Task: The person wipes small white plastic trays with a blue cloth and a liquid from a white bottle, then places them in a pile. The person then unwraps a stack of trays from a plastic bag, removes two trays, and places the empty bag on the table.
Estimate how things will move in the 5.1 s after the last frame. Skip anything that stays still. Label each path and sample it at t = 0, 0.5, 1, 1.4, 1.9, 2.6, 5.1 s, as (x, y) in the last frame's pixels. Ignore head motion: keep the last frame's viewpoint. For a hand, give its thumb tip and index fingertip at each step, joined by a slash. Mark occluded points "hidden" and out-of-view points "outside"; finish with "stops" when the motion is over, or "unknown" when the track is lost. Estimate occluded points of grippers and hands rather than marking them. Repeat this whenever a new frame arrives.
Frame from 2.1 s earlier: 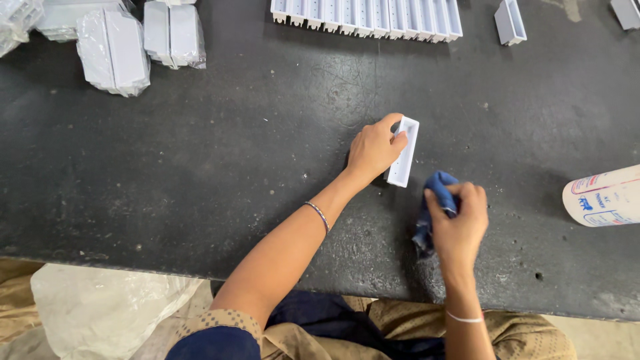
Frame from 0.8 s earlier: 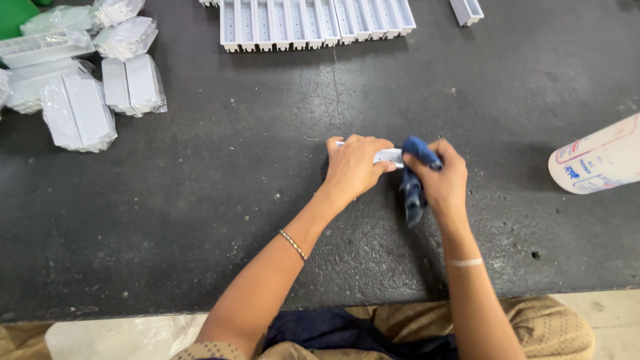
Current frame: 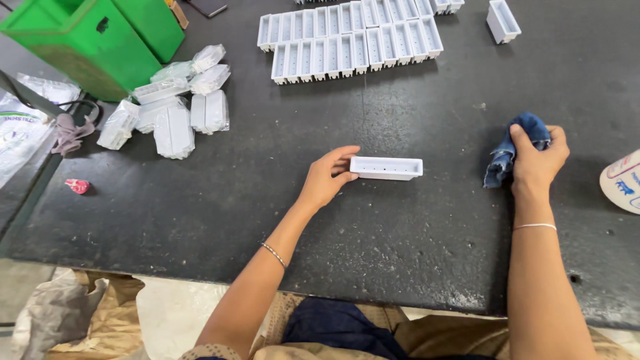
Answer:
white plastic tray: (386, 167) (393, 166) (399, 162) (394, 161) (394, 162) (400, 162) (439, 32)
blue cloth: (513, 147) (480, 156) (430, 183) (423, 153) (415, 217) (512, 141) hidden
clear plastic bag: (174, 131) (174, 131) (174, 131) (174, 131) (174, 131) (174, 131) (291, 138)
left hand: (355, 178)/(358, 150) (365, 158)/(371, 134) (398, 150)/(392, 139) (400, 149)/(400, 137) (398, 149)/(396, 137) (400, 195)/(397, 175) (290, 150)/(277, 129)
right hand: (517, 126)/(532, 131) (470, 144)/(479, 141) (415, 171)/(430, 167) (412, 141)/(429, 139) (405, 201)/(423, 205) (513, 123)/(534, 131) unknown

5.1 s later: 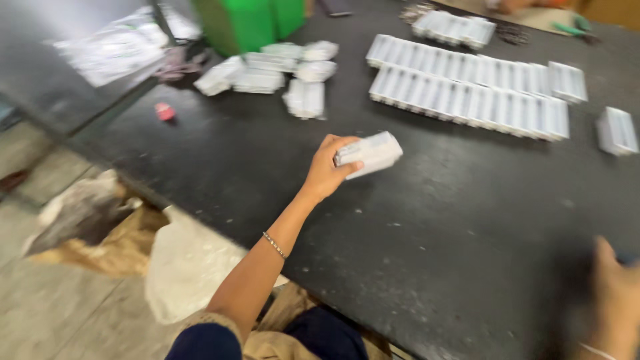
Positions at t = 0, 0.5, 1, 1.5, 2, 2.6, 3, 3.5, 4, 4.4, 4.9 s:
clear plastic bag: (368, 155) (454, 210) (449, 216) (449, 226) (458, 224) (440, 231) (438, 234) (444, 233) (442, 230) (434, 238) (435, 245)
left hand: (360, 165)/(358, 141) (441, 216)/(454, 198) (453, 228)/(465, 208) (452, 218)/(463, 213) (457, 221)/(455, 213) (446, 218)/(448, 215) (446, 222)/(453, 216) (445, 225)/(442, 220) (444, 206)/(442, 205) (440, 201)/(441, 202) (465, 228)/(464, 218)

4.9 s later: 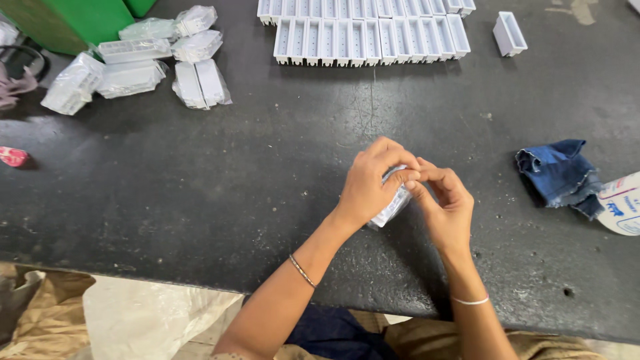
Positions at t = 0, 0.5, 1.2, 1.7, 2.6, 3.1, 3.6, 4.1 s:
clear plastic bag: (392, 200) (410, 185) (412, 185) (401, 195) (402, 197) (400, 202) (405, 200) (406, 206)
left hand: (414, 174)/(411, 164) (420, 196)/(417, 176) (419, 196)/(419, 176) (411, 189)/(411, 175) (418, 183)/(412, 176) (415, 180)/(407, 180) (406, 168)/(398, 170) (410, 170)/(408, 176)
right hand: (409, 183)/(415, 175) (434, 178)/(433, 176) (448, 175)/(442, 177) (429, 182)/(429, 171) (423, 182)/(424, 174) (399, 196)/(420, 183) (403, 198)/(409, 189) (409, 197)/(411, 190)

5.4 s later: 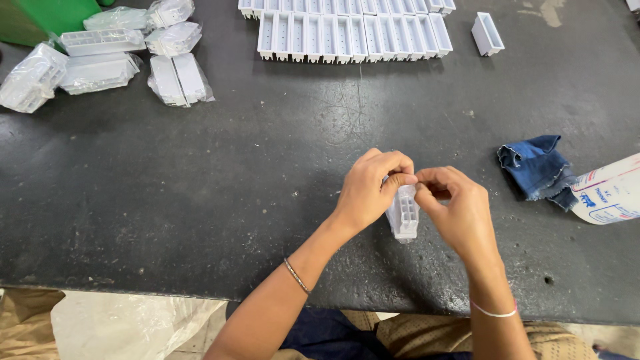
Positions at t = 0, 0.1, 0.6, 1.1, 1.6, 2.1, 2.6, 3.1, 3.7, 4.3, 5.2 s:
clear plastic bag: (403, 208) (405, 208) (409, 210) (406, 202) (400, 203) (397, 195) (413, 189) (409, 192) (404, 182) (403, 186) (407, 181)
left hand: (415, 178)/(406, 175) (417, 180)/(407, 177) (417, 207)/(417, 175) (406, 185)/(419, 173) (402, 188)/(402, 181) (383, 160)/(380, 155) (397, 190)/(392, 182) (401, 189)/(400, 181) (386, 156)/(380, 153) (402, 163)/(396, 161) (397, 157)/(390, 155)
right hand: (417, 187)/(418, 176) (420, 189)/(421, 177) (436, 192)/(439, 180) (440, 192)/(435, 184) (414, 203)/(418, 202) (435, 218)/(436, 217) (452, 177)/(454, 183) (411, 198)/(421, 189) (455, 189)/(460, 185) (415, 192)/(407, 182) (435, 193)/(416, 174)

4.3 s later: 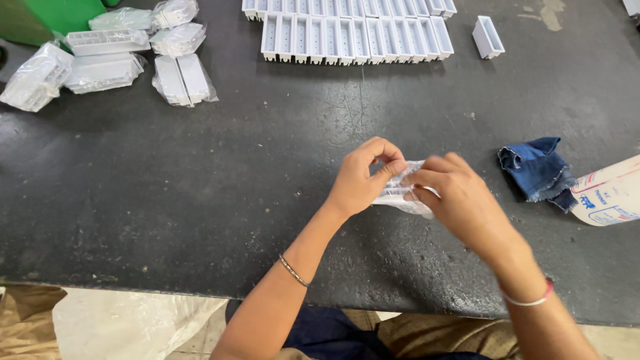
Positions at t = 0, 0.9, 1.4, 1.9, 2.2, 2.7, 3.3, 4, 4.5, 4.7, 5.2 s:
clear plastic bag: (404, 187) (408, 181) (431, 166) (415, 181) (370, 142) (401, 167) (405, 182) (403, 193) (375, 173) (353, 169) (375, 179)
white plastic tray: hidden hidden (423, 169) (412, 183) (467, 162) (462, 180) stops
white plastic tray: hidden hidden (397, 177) (387, 180) (337, 145) (369, 166) (387, 182) (382, 189) (396, 178) (501, 135) (474, 171)
left hand: (403, 164)/(397, 162) (398, 158)/(392, 156) (386, 148)/(381, 134) (394, 169)/(393, 156) (343, 132)/(339, 125) (358, 136)/(367, 140) (374, 150)/(387, 149) (384, 153)/(382, 155) (336, 134)/(342, 141) (314, 124)/(319, 130) (351, 133)/(350, 135)
right hand: (416, 193)/(408, 183) (436, 194)/(417, 175) (451, 165)/(441, 133) (425, 176)/(423, 157) (475, 174)/(491, 156) (462, 185)/(464, 177) (388, 190)/(390, 176) (381, 198)/(390, 179) (393, 187)/(406, 167) (487, 148)/(490, 141) (445, 171)/(460, 145)

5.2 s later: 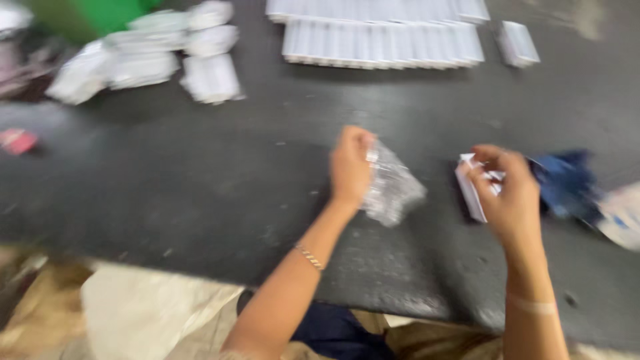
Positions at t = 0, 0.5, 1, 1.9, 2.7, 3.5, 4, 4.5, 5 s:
clear plastic bag: (390, 183) (421, 150) (396, 164) (392, 212) (292, 214) hidden hidden hidden hidden
plastic-wrapped pack of white trays: (211, 78) (211, 78) (202, 80) (292, 109) (359, 167) (359, 167) (359, 167) (372, 181) (428, 193)
left hand: (369, 136)/(367, 138) (406, 153)/(405, 148) (247, 57)/(212, 59) (281, 117)/(270, 101) (281, 235)/(298, 224) (222, 242)/(224, 242) (198, 270)/(195, 255) (341, 198)/(344, 185) (422, 188)/(417, 184)
right hand: (463, 179)/(480, 153) (425, 159)/(426, 145) (386, 176)/(387, 165) (395, 230)/(387, 221) (371, 222)/(366, 217) (354, 246)/(351, 239) (378, 200)/(375, 193) (398, 170)/(398, 162) (442, 190)/(444, 177)

